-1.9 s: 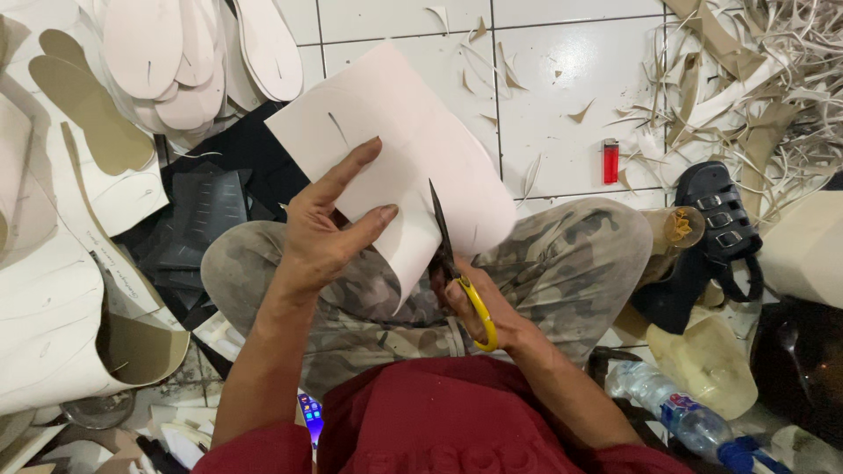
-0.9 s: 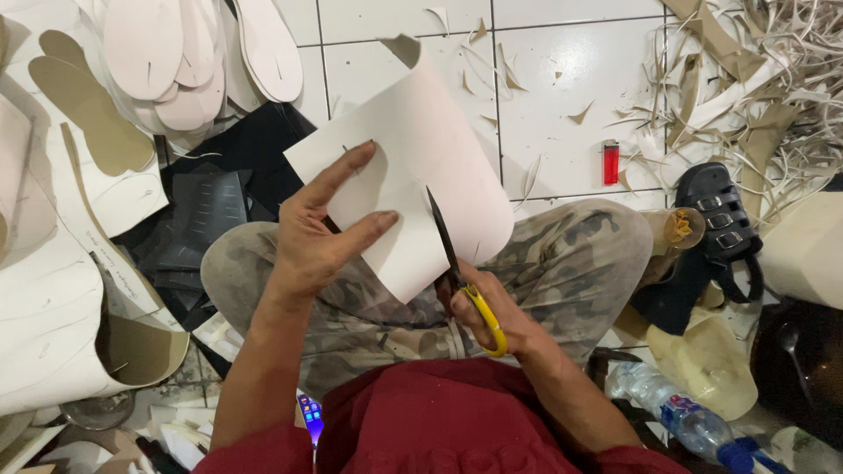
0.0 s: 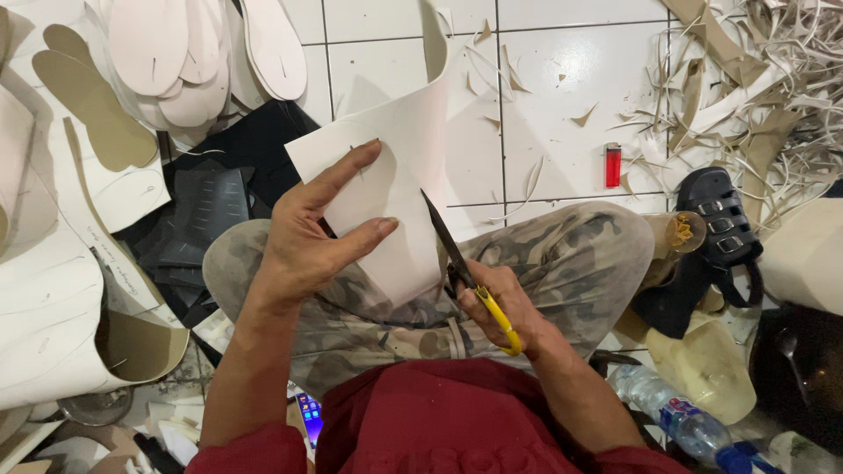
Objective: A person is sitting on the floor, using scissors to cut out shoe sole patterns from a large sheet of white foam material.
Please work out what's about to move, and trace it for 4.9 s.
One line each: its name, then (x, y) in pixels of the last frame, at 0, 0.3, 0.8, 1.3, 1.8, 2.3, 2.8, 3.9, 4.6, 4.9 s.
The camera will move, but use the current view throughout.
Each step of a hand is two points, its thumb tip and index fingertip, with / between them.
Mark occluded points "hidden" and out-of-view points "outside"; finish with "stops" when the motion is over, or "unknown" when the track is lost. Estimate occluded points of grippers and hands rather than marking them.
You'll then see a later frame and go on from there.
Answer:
yellow-handled scissors: (464, 273) (462, 270) (465, 268) (454, 250) (426, 248) (440, 250) (443, 249) (451, 242) (464, 248) (469, 250)
white foam sole piece: (379, 208) (388, 218) (387, 222) (393, 245) (367, 251) (384, 249) (387, 253) (388, 254) (381, 265) (375, 268)
white foam sheet with tan backing: (432, 99) (441, 105) (444, 118) (476, 137) (506, 195) stops
left hand: (388, 223)/(367, 146) (399, 236)/(386, 161) (401, 240)/(396, 169) (408, 262)/(423, 210) (367, 226)/(360, 191) (384, 228)/(384, 191) (392, 229)/(393, 191) (395, 235)/(403, 194) (385, 242)/(401, 200) (380, 247)/(401, 203)
right hand: (463, 288)/(460, 300) (467, 284)/(445, 291) (462, 288)/(460, 293) (443, 251)/(436, 256) (425, 264)/(405, 257) (438, 262)/(425, 265) (440, 261)/(435, 268) (446, 255)/(440, 259) (458, 268)/(467, 273) (463, 269)/(477, 271)

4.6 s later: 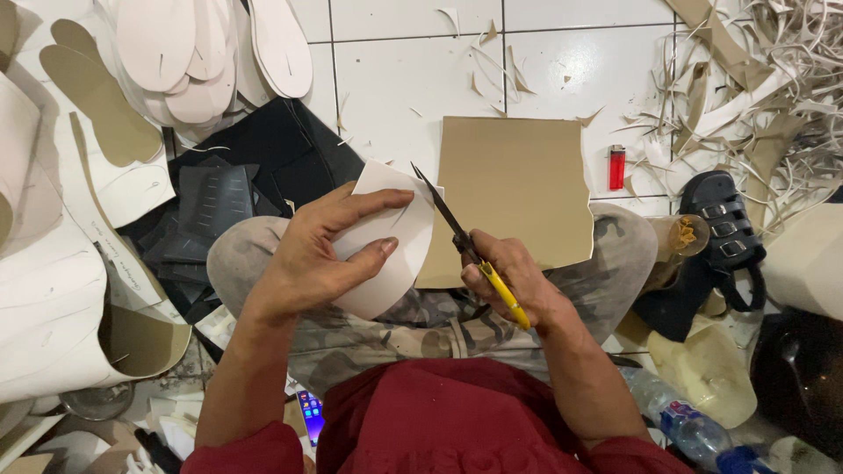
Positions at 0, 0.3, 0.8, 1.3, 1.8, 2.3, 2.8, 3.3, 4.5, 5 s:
white foam sole piece: (389, 263) (382, 267) (370, 251) (329, 155) (352, 180) (356, 184) (357, 183) (355, 169) (340, 151) (348, 152)
left hand: (392, 241)/(409, 199) (387, 246)/(409, 202) (383, 220)/(393, 183) (358, 186)/(342, 157) (432, 208)/(400, 164) (441, 209)/(409, 165) (440, 209)/(413, 166) (434, 215)/(404, 159) (420, 205)/(403, 183) (418, 215)/(407, 180)
right hand: (463, 268)/(472, 273) (468, 269)/(482, 271) (476, 263)/(493, 266) (468, 248)/(465, 261) (440, 268)/(419, 266) (446, 255)/(437, 221) (456, 250)/(434, 250) (467, 249)/(454, 263) (459, 264)/(455, 268) (465, 264)/(464, 271)

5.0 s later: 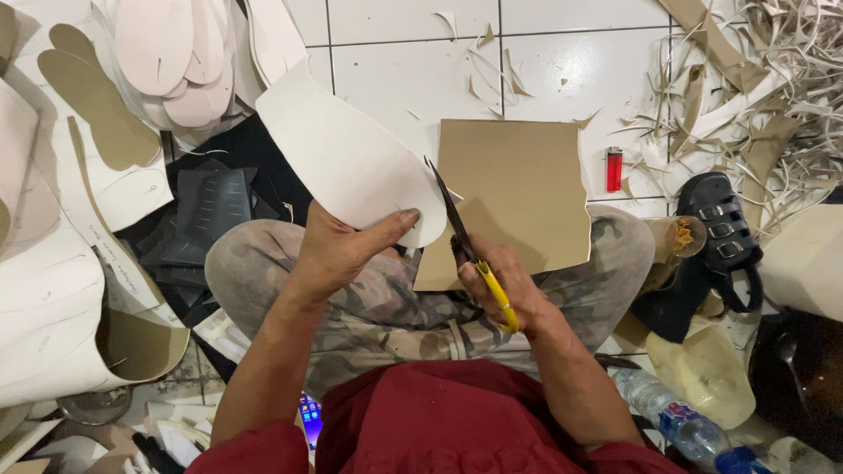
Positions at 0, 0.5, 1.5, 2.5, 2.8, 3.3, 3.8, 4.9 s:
yellow-handled scissors: (466, 246) (472, 244) (458, 262) (471, 258) (479, 265) (496, 328) hidden (462, 236)
white foam sole piece: (345, 155) (348, 156) (387, 179) (407, 211) (416, 216) (422, 219) (431, 228) (433, 243)
left hand: (415, 218)/(404, 183) (406, 223)/(398, 188) (394, 215)/(375, 156) (404, 212)/(392, 148) (408, 219)/(393, 154) (393, 196)/(392, 162) (414, 210)/(402, 160) (425, 221)/(416, 170)
right hand: (462, 266)/(462, 273) (465, 262)/(465, 277) (444, 279)/(443, 270) (462, 282)/(431, 248) (459, 280)/(448, 271) (442, 284)/(443, 280) (441, 285)/(440, 276) (438, 260)/(441, 253)

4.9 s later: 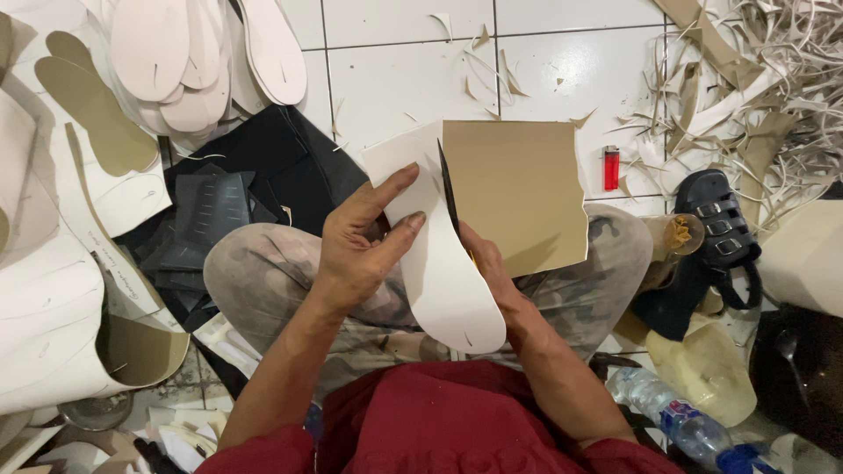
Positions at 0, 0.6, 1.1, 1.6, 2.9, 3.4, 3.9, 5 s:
yellow-handled scissors: (460, 237) (459, 241) (461, 231) (470, 234) (494, 248) (532, 213) (470, 242) (462, 242)
white foam sole piece: (431, 244) (409, 235) (419, 243) (411, 256) (380, 264) (341, 168) (357, 171) (342, 179)
left hand: (422, 222)/(413, 172) (406, 209)/(398, 164) (421, 222)/(420, 179) (418, 226)/(420, 182) (394, 236)/(414, 199) (311, 144)/(237, 97) (401, 190)/(379, 151) (430, 188)/(410, 165)
right hand: (436, 261)/(439, 254) (450, 257)/(449, 262) (454, 246)/(441, 242) (464, 250)/(455, 259) (489, 263)/(503, 268) (519, 224)/(523, 245) (464, 263)/(453, 245) (455, 253)/(434, 250)

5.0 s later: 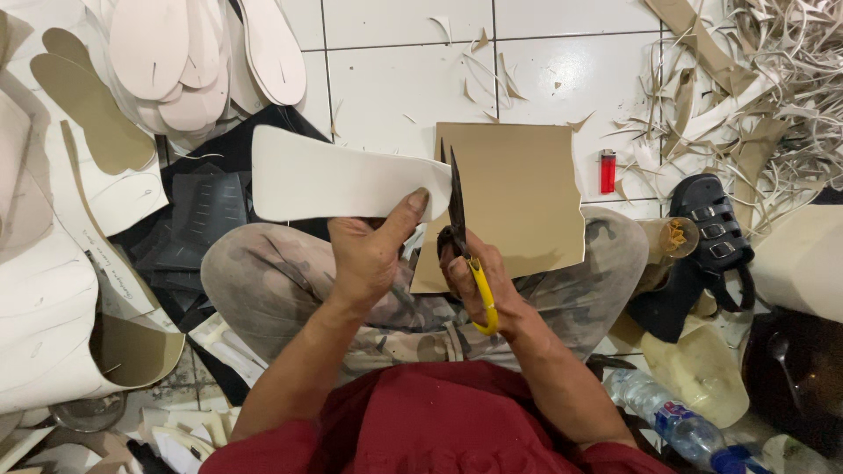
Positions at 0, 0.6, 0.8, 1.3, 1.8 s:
yellow-handled scissors: (461, 245) (469, 248) (469, 248) (472, 253) (477, 256)
white foam sole piece: (342, 180) (338, 169) (329, 162) (325, 156) (327, 155)
left hand: (430, 191)/(411, 168) (428, 190)/(415, 173) (427, 194)/(416, 174) (410, 204)/(403, 183) (405, 206)/(400, 180)
right hand: (454, 255)/(433, 252) (463, 262)/(455, 270) (467, 265)/(467, 274) (467, 269)/(474, 277) (470, 271)/(482, 275)

